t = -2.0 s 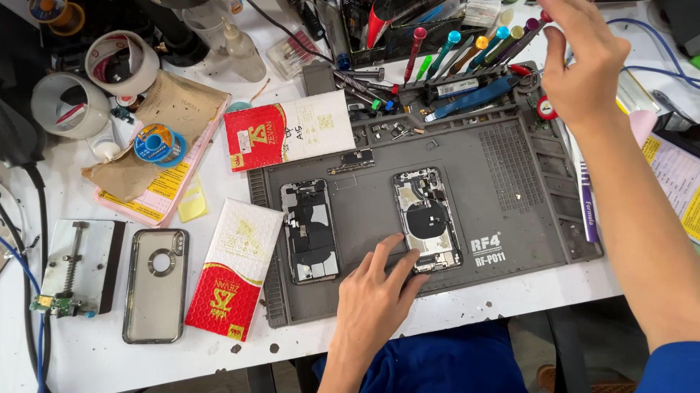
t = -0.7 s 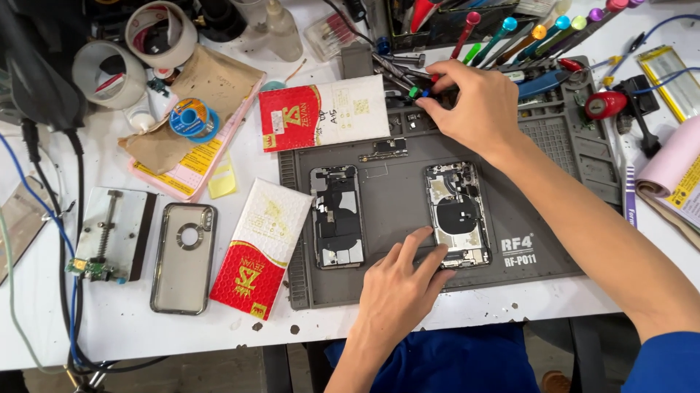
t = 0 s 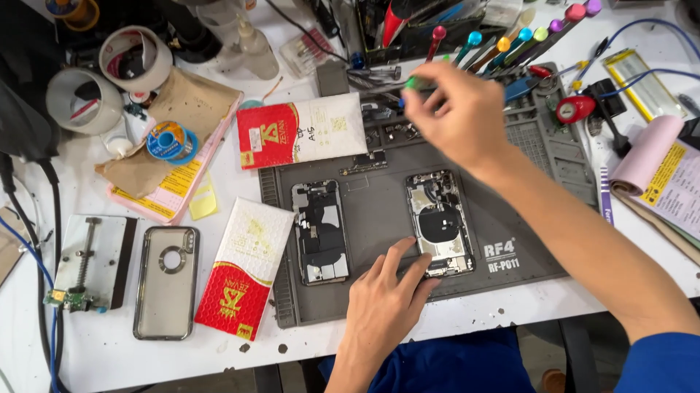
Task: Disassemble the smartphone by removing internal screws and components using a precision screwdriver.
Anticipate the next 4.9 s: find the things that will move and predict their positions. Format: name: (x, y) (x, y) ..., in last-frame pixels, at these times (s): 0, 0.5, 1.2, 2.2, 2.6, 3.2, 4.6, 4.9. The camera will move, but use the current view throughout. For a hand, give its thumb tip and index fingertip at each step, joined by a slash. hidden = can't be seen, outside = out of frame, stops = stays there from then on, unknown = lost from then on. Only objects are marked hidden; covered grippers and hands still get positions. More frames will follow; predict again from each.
silver precision screwdriver with green cap: (388, 88) (512, 73) (474, 117) (518, 127) (486, 137) (486, 259) (469, 279) (468, 282)
left hand: (436, 273)/(429, 256) (439, 271)/(432, 256) (459, 112)/(462, 107) (386, 71)/(396, 67) (439, 247)/(422, 225) (447, 270)/(431, 252) (443, 267)/(432, 254) (431, 267)/(435, 255)
right hand: (411, 87)/(412, 81) (569, 53)/(564, 49) (509, 107)/(503, 94) (539, 113)/(541, 93) (468, 158)/(496, 104) (467, 265)/(517, 251) (470, 291)/(472, 299) (478, 306)/(471, 303)

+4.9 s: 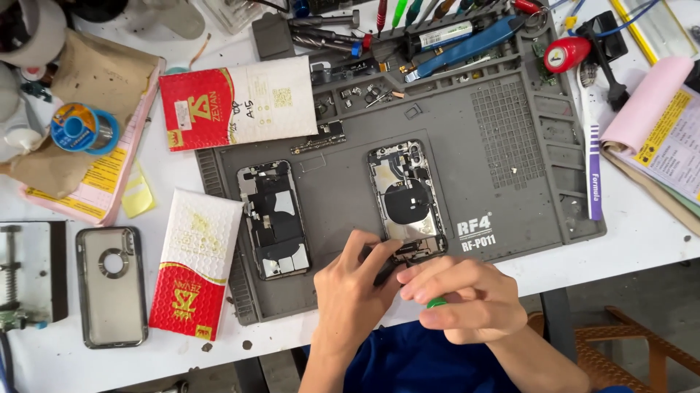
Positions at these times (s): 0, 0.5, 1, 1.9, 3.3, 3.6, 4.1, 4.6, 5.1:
silver precision screwdriver with green cap: (424, 287) (426, 277) (432, 266) (430, 270) (454, 262) (508, 269) (523, 279) (503, 278) (495, 278)
left hand: (393, 258)/(396, 246) (400, 258)/(396, 245) (410, 256)/(395, 246) (411, 267)/(392, 233) (409, 258)/(392, 251) (388, 251)/(393, 256) (438, 191)/(445, 203) (465, 164)/(492, 169) (464, 167)/(487, 174)
right hand: (434, 315)/(426, 314) (412, 298)/(428, 302) (430, 281)/(447, 290) (418, 279)/(439, 292) (444, 259)/(503, 260) (489, 266)/(586, 283) (507, 276)/(593, 297) (486, 279)/(559, 274) (476, 277)/(542, 271)

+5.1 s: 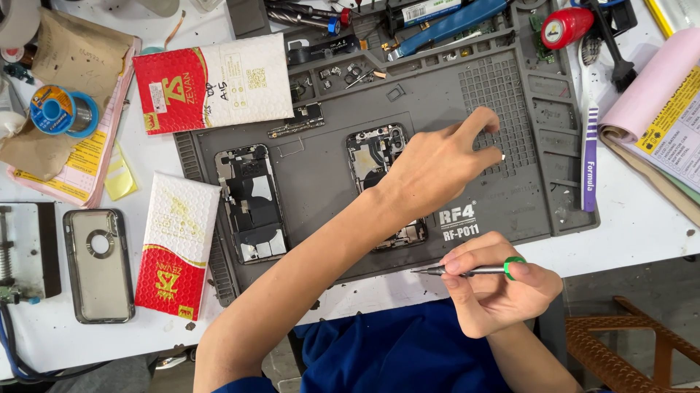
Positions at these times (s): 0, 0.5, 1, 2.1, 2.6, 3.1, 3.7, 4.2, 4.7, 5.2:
silver precision screwdriver with green cap: (468, 271) (492, 254) (446, 260) (415, 272) (405, 270) (409, 270) (421, 264) (417, 263) (424, 263) (447, 246)
left hand: (452, 152)/(475, 160) (455, 148)/(457, 145) (366, 231)/(356, 214) (385, 244)/(368, 229) (384, 247)/(369, 225) (383, 246)/(367, 228) (385, 247)/(365, 220) (384, 246)/(363, 223) (386, 247)/(365, 225) (386, 259)/(366, 242)
right hand: (452, 269)/(513, 267) (472, 252)/(560, 266) (432, 259)/(481, 263) (426, 273)/(417, 296) (399, 303)/(413, 298) (402, 280)/(420, 299) (414, 285)/(435, 288) (423, 270)/(433, 286) (425, 275)/(434, 280) (454, 248)/(502, 240)

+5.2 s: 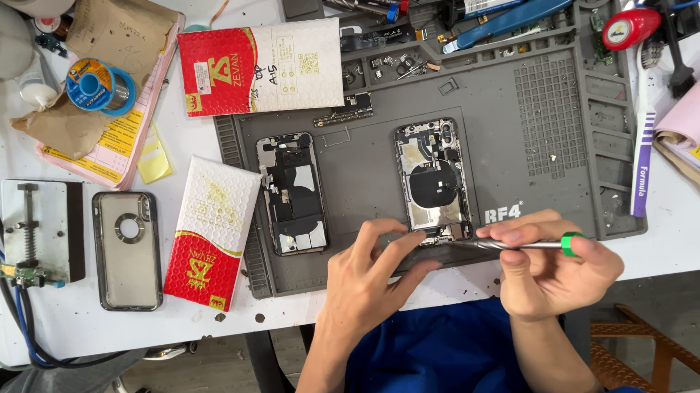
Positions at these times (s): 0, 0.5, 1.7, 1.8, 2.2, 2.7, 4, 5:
silver precision screwdriver with green cap: (509, 245) (531, 262) (440, 282) (443, 265) (561, 177) (570, 171) (508, 257) (504, 263)
left hand: (437, 256)/(418, 238) (429, 245)/(426, 249) (412, 258)/(424, 256) (415, 256)/(430, 237) (406, 253)/(420, 242) (401, 254)/(419, 240) (430, 252)/(439, 237) (439, 252)/(438, 234)
right hand: (512, 248)/(578, 240) (522, 269)/(610, 268) (443, 251)/(426, 255) (439, 244)/(440, 242) (560, 181)/(557, 174) (571, 169)/(560, 171) (497, 266)/(566, 276) (494, 269)/(557, 278)

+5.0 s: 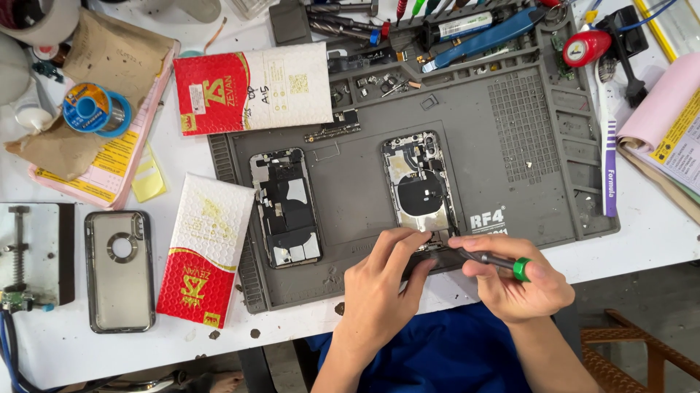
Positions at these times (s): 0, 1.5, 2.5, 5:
silver precision screwdriver with green cap: (487, 259) (472, 273) (488, 264) (473, 258)
left hand: (426, 254)/(424, 236) (430, 262)/(426, 241) (428, 256)/(428, 237) (419, 281)/(416, 278)
right hand: (478, 267)/(534, 268) (484, 266)/(496, 284) (499, 268)/(517, 274) (450, 274)/(489, 268)

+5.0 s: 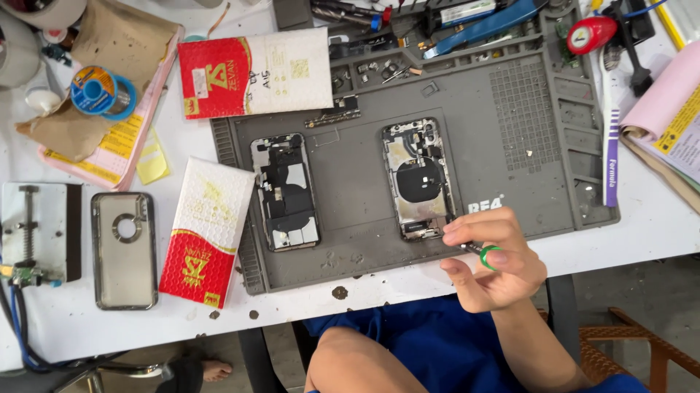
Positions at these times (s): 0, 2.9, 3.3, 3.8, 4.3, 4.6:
silver precision screwdriver with green cap: (470, 246) (472, 246) (492, 256) (497, 254) (495, 296) (450, 290)
left hand: (420, 273)/(417, 270) (381, 296)/(393, 302) (416, 235)/(420, 241) (430, 233)/(432, 238) (412, 252)/(402, 281) (413, 265)/(415, 278)
right hand: (447, 261)/(485, 255) (480, 241)/(508, 247) (494, 246)/(531, 254) (498, 257)/(564, 261) (460, 274)/(474, 271) (442, 263)/(431, 267)

